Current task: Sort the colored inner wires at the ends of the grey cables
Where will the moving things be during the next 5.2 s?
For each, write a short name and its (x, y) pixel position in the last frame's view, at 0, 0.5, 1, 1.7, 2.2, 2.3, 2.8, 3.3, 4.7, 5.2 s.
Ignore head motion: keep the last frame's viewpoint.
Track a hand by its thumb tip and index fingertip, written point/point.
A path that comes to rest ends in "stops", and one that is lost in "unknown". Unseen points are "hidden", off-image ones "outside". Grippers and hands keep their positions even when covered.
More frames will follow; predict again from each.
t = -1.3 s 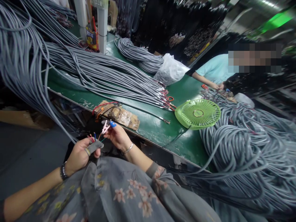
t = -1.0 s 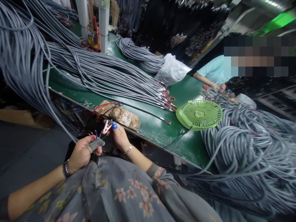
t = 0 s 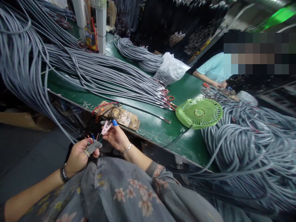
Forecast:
grey cable with colored wires: (92, 144) (92, 141) (93, 142) (91, 144) (93, 143) (94, 142) (93, 142) (78, 145) hidden hidden
bunch of grey cables: hidden hidden hidden hidden hidden hidden hidden hidden (98, 101) (113, 84)
left hand: (101, 144)/(97, 151) (99, 141)/(97, 145) (99, 143)/(98, 146) (98, 145)/(97, 151) (98, 143)/(98, 147) (100, 142)/(99, 145) (99, 142)/(98, 147) (100, 145)/(99, 145) (92, 104)/(93, 100) (101, 88)/(105, 86)
right hand: (110, 116)/(103, 126) (109, 118)/(101, 128) (108, 117)/(102, 124) (96, 140)/(100, 139) (112, 118)/(105, 127) (110, 118)/(104, 126) (112, 118)/(105, 127) (110, 131)/(109, 135) (136, 107)/(134, 111) (136, 109)/(134, 111)

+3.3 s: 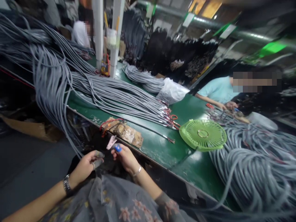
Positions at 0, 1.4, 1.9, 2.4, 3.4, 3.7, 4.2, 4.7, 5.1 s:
bunch of grey cables: hidden (106, 116) (121, 103) (114, 140) (97, 150) (91, 154) (72, 160) (82, 154) (94, 156)
left hand: (103, 159)/(103, 159) (100, 118)/(101, 115) (111, 106)/(114, 104) (138, 171)/(139, 167) unknown
right hand: (115, 145)/(113, 149) (140, 124)/(139, 127) (140, 125)/(138, 127) (141, 126)/(139, 127) (101, 157)/(101, 143) (80, 160)/(86, 159) (91, 160)/(90, 164) (87, 175)/(95, 175) (103, 167)/(107, 163)

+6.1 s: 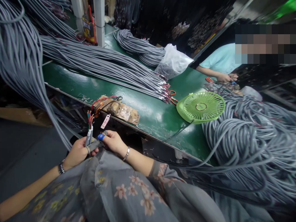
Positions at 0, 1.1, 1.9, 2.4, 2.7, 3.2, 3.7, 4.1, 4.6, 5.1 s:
bunch of grey cables: (89, 138) (89, 137) (82, 135) (87, 136) (86, 136) (84, 136) stops
left hand: (102, 143)/(96, 146) (102, 145)/(96, 148) (96, 140)/(93, 142) (101, 142)/(96, 147) (100, 141)/(96, 146) (99, 141)/(95, 144) (98, 141)/(94, 144) (97, 139)/(93, 141) (97, 137)/(92, 140) (98, 138)/(93, 144)
right hand: (94, 135)/(102, 138) (96, 139)/(101, 139) (95, 138)/(101, 139) (93, 136)/(100, 137) (95, 133)/(100, 136) (94, 136)/(100, 136) (92, 137)/(99, 137) (94, 136)/(100, 137) (91, 146)/(98, 144) (94, 136)/(100, 136)

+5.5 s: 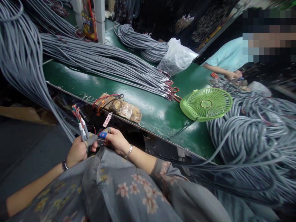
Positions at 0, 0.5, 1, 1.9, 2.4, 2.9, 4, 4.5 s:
bunch of grey cables: (85, 134) (81, 134) (83, 134) (82, 134) (87, 135) (85, 134) (92, 127) (92, 128)
left hand: (100, 137)/(96, 142) (97, 136)/(92, 143) (98, 137)/(93, 144) (99, 136)/(93, 142) (102, 140)/(94, 147) (101, 139)/(93, 146) (102, 135)/(98, 135) (102, 135)/(99, 134)
right hand: (97, 134)/(103, 135) (102, 132)/(107, 134) (98, 134)/(105, 136) (99, 136)/(105, 138) (95, 138)/(100, 130) (109, 126)/(113, 123) (110, 112)/(104, 122) (110, 109)/(104, 118)

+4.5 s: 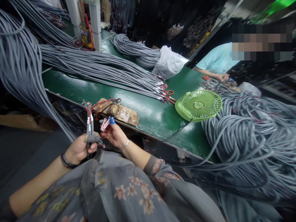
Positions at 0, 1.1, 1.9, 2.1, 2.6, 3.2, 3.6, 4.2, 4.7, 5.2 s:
bunch of grey cables: (90, 133) (88, 133) (85, 134) (86, 133) (87, 134) (83, 137) (83, 134) (86, 134) (83, 138) (88, 138)
left hand: (101, 139)/(98, 138) (102, 137)/(96, 140) (103, 136)/(97, 142) (103, 135)/(98, 139) (104, 137)/(98, 142) (100, 138)/(96, 146) (100, 136)/(96, 141) (101, 137)/(97, 144) (99, 139)/(94, 147) (103, 144)/(97, 149)
right hand: (108, 113)/(102, 122) (107, 115)/(103, 123) (106, 118)/(106, 125) (108, 116)/(105, 125) (107, 114)/(104, 122) (110, 116)/(103, 127) (107, 115)/(103, 124) (106, 117)/(103, 122) (106, 121)/(101, 132) (96, 141)/(100, 139)

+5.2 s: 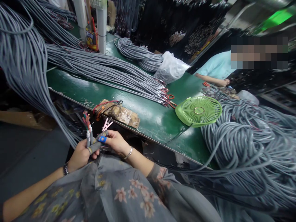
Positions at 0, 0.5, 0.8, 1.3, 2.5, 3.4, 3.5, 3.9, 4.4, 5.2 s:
bunch of grey cables: (89, 138) (87, 137) (87, 135) (91, 132) (86, 134) (85, 137) (85, 136) (87, 133) (89, 134) (93, 137)
left hand: (103, 144)/(97, 149) (103, 140)/(97, 146) (103, 139)/(98, 144) (107, 136)/(100, 142) (102, 137)/(98, 142) (102, 140)/(97, 146) (102, 139)/(97, 144) (103, 136)/(98, 140) (105, 137)/(99, 141) (105, 144)/(100, 149)
right hand: (97, 141)/(100, 139) (99, 135)/(103, 137) (109, 118)/(105, 128) (110, 114)/(103, 122) (110, 115)/(103, 125) (105, 124)/(107, 131) (108, 119)/(106, 128) (110, 119)/(108, 128) (109, 114)/(104, 122) (101, 136)/(103, 138)

